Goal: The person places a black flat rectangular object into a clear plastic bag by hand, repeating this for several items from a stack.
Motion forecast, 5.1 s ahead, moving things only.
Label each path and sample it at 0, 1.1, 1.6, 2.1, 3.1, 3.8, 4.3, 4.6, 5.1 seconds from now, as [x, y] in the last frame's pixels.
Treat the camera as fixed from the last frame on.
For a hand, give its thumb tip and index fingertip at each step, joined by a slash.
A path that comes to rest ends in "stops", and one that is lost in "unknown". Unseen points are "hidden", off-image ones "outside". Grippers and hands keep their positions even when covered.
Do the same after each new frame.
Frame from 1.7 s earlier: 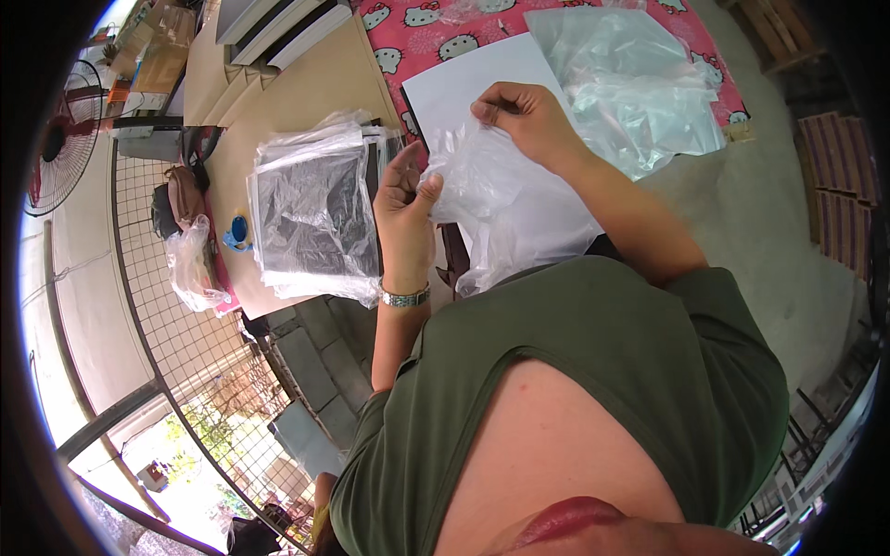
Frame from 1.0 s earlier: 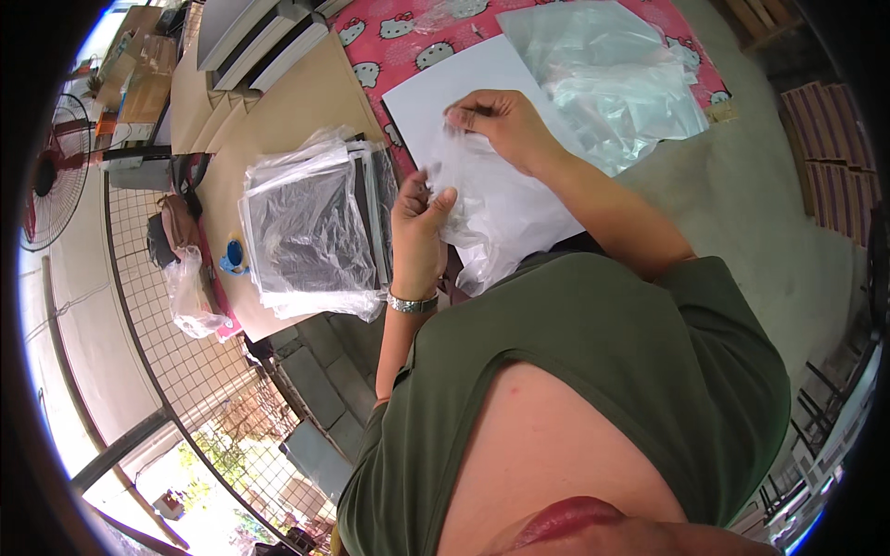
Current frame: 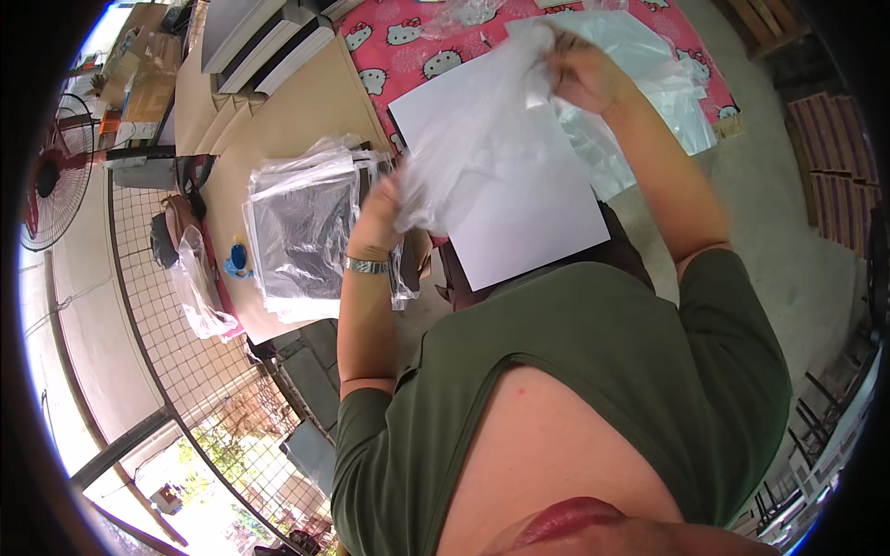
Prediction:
clear plastic bag: [470, 128] [395, 125] [407, 206] [392, 179] [443, 170] [470, 209] [457, 237] [324, 252] [320, 241]
white flat rectangular sheet: [508, 181] [508, 181] [508, 181] [508, 181] [508, 181] [490, 206] [466, 219] [325, 247] [320, 240]
left hand: [390, 186]/[401, 168] [186, 222]/[215, 186] [291, 261]/[316, 239] [297, 199]/[298, 181] [404, 222]/[394, 216] [440, 282]/[435, 269] [426, 313]/[417, 314] [363, 328]/[361, 331] [400, 250]/[369, 232]
right hand: [535, 70]/[522, 66] [574, 14]/outside [588, 120]/[564, 111] [542, 51]/[537, 38] [566, 169]/[559, 155] [604, 219]/[597, 204] [582, 246]/[588, 238] [429, 178]/[429, 174] [417, 155]/[416, 148]

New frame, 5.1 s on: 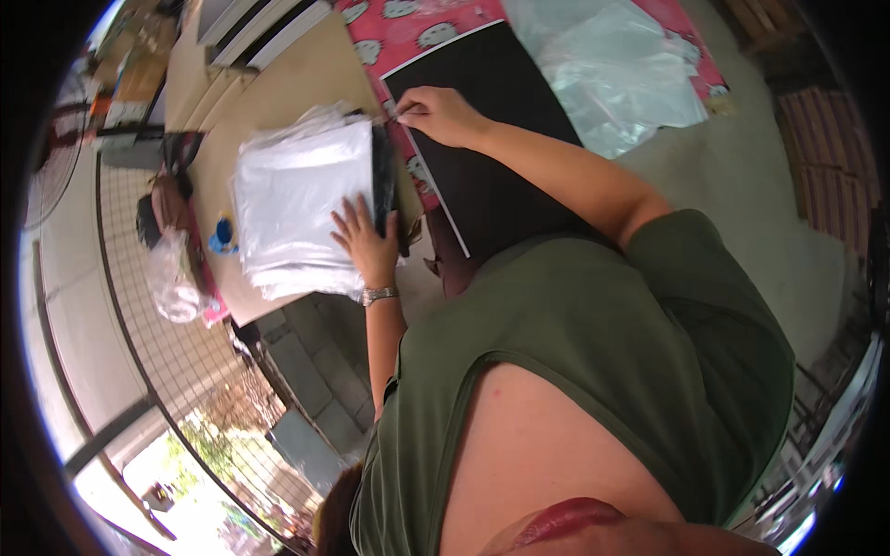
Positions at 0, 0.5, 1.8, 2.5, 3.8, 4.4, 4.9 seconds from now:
clear plastic bag: [309, 197] [291, 197] stops
white flat rectangular sheet: [309, 197] [291, 197] stops
clear plastic bag: hidden [621, 81] [432, 178] [455, 194] [426, 197] [479, 110] [442, 66]
left hand: [390, 216]/[359, 197] [402, 181]/[388, 171] [332, 208]/[346, 180] [411, 167]/[412, 148] [297, 169]/[324, 164] [413, 193]/[429, 180] [356, 102]/[366, 94]
right hand: [412, 117]/[411, 110] [633, 58]/[637, 61] [456, 106]/[462, 105] [488, 110]/[465, 115] [551, 125]/[531, 124] [541, 2]/[523, 16] [515, 30]/[501, 20]

